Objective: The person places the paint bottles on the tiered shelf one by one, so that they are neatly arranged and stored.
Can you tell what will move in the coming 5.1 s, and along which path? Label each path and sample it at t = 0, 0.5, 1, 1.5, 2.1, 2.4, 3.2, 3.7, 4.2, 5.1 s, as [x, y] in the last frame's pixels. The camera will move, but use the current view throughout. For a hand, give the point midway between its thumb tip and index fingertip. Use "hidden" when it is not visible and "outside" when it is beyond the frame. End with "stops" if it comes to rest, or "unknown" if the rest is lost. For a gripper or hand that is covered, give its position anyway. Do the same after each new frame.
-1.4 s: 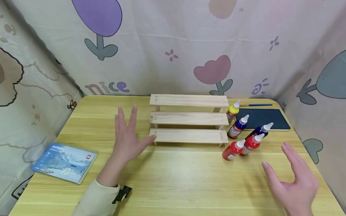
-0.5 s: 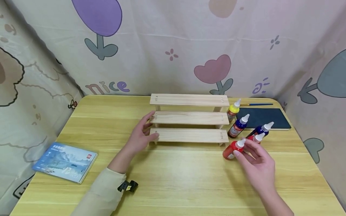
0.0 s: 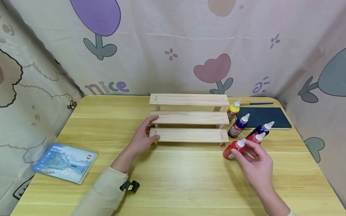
red paint bottle: [233, 150] [232, 151] [231, 153] [230, 152] [226, 138] [225, 126] [202, 91] [181, 84] [168, 85] [164, 87]
right hand: [236, 147] [234, 148] [234, 150] [235, 149] [232, 132] [232, 117] [205, 76] [179, 71] [163, 74] [158, 76]

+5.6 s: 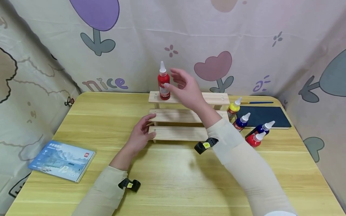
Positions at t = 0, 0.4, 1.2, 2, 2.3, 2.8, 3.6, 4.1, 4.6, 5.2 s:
red paint bottle: [254, 140] [254, 140] [254, 140] [254, 140] [254, 140] [248, 144] [247, 144] [247, 145] [244, 131] [239, 103]
right hand: [164, 76] [172, 88] [197, 126] [241, 154] [260, 153] [259, 141] [252, 141] [255, 140] [256, 124] [249, 92]

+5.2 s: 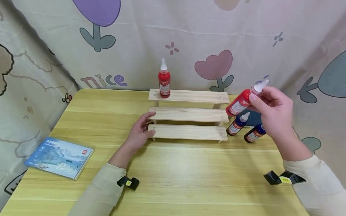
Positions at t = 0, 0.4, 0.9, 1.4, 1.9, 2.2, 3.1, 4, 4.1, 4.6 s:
red paint bottle: [242, 102] [230, 87] [222, 84] stops
right hand: [250, 92] [236, 74] [224, 71] [222, 74] [222, 74] [226, 72] [271, 97] [265, 128] [263, 130] [262, 130]

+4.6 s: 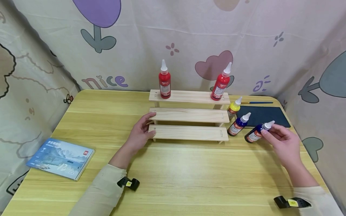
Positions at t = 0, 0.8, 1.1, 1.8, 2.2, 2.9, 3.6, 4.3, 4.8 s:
blue paint bottle: [257, 133] [256, 142] [253, 145] [231, 128] [214, 115] [187, 99] [168, 100] [164, 104] [164, 104]
right hand: [263, 130] [265, 139] [263, 141] [241, 122] [221, 107] [189, 88] [166, 90] [160, 95] [167, 102]

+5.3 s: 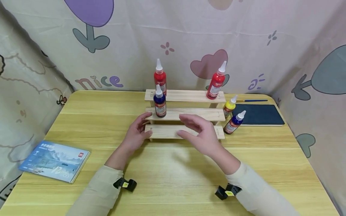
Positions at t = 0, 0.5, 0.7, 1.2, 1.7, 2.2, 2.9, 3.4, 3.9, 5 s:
blue paint bottle: [234, 124] [234, 124] [234, 124] [234, 124] [233, 123] [233, 123] [238, 122] [237, 115] [225, 106] [215, 107]
right hand: [177, 125] [202, 141] [215, 143] [242, 133] [239, 119] [236, 119] [243, 117] [244, 108] [231, 97] [218, 97]

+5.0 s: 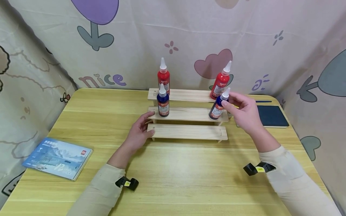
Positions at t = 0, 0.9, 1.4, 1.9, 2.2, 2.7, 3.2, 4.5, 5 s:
yellow paint bottle: [233, 107] [233, 107] [233, 107] [232, 108] [232, 109] [235, 114] [240, 121] [193, 121] [186, 125]
right hand: [222, 97] [244, 96] [237, 100] [232, 104] [232, 104] [236, 108] [244, 115] [192, 115] [183, 119]

